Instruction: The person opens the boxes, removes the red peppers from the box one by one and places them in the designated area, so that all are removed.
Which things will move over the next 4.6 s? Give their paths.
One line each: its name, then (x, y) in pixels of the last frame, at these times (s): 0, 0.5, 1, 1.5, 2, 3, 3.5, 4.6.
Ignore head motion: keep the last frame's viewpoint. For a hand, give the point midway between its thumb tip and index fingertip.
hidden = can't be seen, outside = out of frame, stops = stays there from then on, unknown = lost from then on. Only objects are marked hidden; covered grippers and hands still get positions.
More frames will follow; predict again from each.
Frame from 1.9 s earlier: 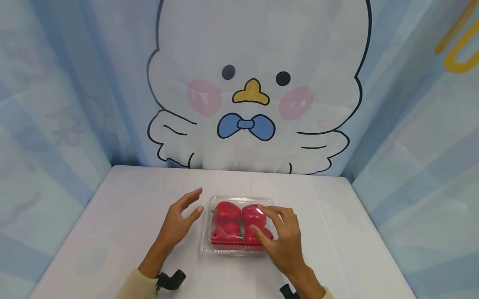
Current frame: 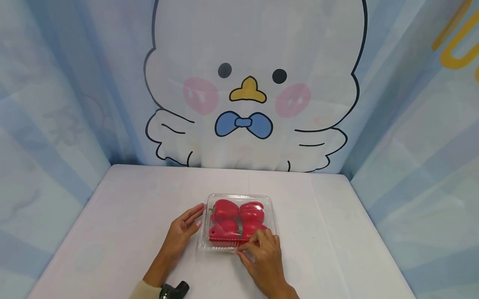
clear plastic hinged box lid: (239, 219) (239, 218) (239, 216) (238, 213) (238, 210) (239, 206) (243, 199) (243, 183)
right hand: (239, 249) (239, 247) (240, 243) (242, 239) (244, 234) (246, 226) (250, 209) (273, 188)

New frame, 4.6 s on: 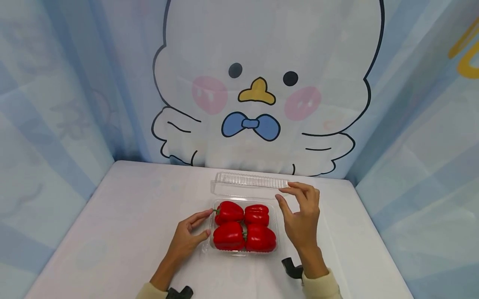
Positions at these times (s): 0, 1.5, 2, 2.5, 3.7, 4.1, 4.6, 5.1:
clear plastic hinged box lid: (250, 185) (249, 175) (248, 173) (246, 170) (243, 181) stops
right hand: (280, 192) (284, 181) (281, 176) (278, 178) (273, 188) (275, 188) (277, 185) (275, 193)

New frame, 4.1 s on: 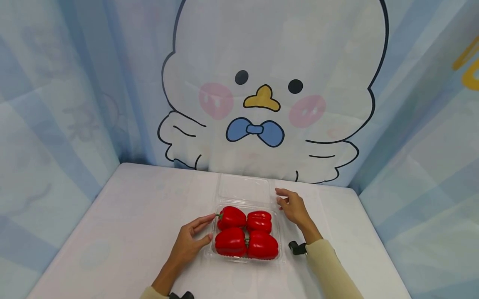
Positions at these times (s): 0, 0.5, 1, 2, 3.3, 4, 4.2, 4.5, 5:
red bell pepper: (263, 246) (263, 246) (263, 246) (263, 246) (262, 244) (263, 241) (264, 240) (265, 238) (272, 231)
right hand: (278, 193) (280, 191) (279, 198) (266, 229) (253, 240) (255, 238) (256, 236) (257, 234) (263, 228)

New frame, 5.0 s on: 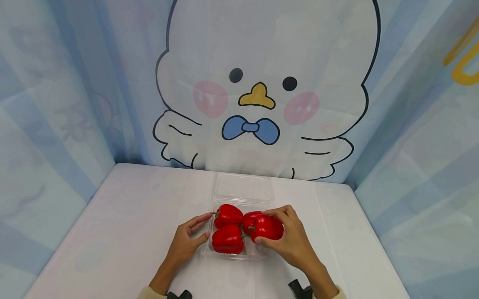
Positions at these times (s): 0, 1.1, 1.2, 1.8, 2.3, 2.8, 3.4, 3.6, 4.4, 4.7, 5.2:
red bell pepper: (269, 228) (289, 211) (291, 211) (299, 213) (300, 217) stops
right hand: (260, 225) (284, 208) (286, 207) (294, 208) (295, 211) (294, 212) (294, 212) (294, 209) (282, 211) (275, 214) (264, 219)

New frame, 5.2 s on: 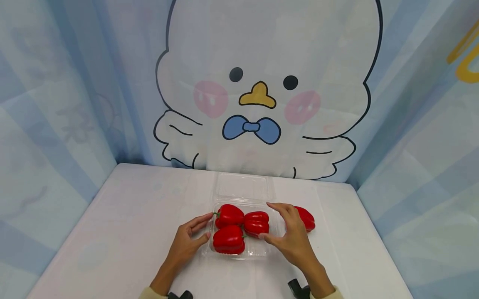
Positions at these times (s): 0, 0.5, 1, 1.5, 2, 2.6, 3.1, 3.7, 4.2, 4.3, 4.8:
red bell pepper: (256, 223) (256, 223) (256, 224) (257, 224) (259, 221) (270, 215) (283, 218) (299, 227) (306, 238) (307, 240) (307, 244)
right hand: (265, 219) (259, 221) (254, 222) (255, 222) (258, 219) (269, 214) (281, 216) (297, 224) (305, 233) (306, 235) (305, 240)

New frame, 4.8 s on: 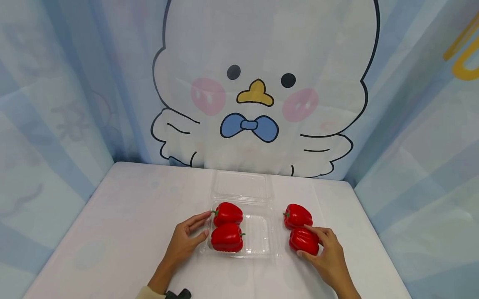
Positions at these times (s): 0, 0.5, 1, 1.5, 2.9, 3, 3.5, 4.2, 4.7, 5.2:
right hand: (303, 237) (300, 237) (298, 240) (298, 237) (253, 234) (249, 234) (236, 233) (227, 233) (228, 232) (232, 231)

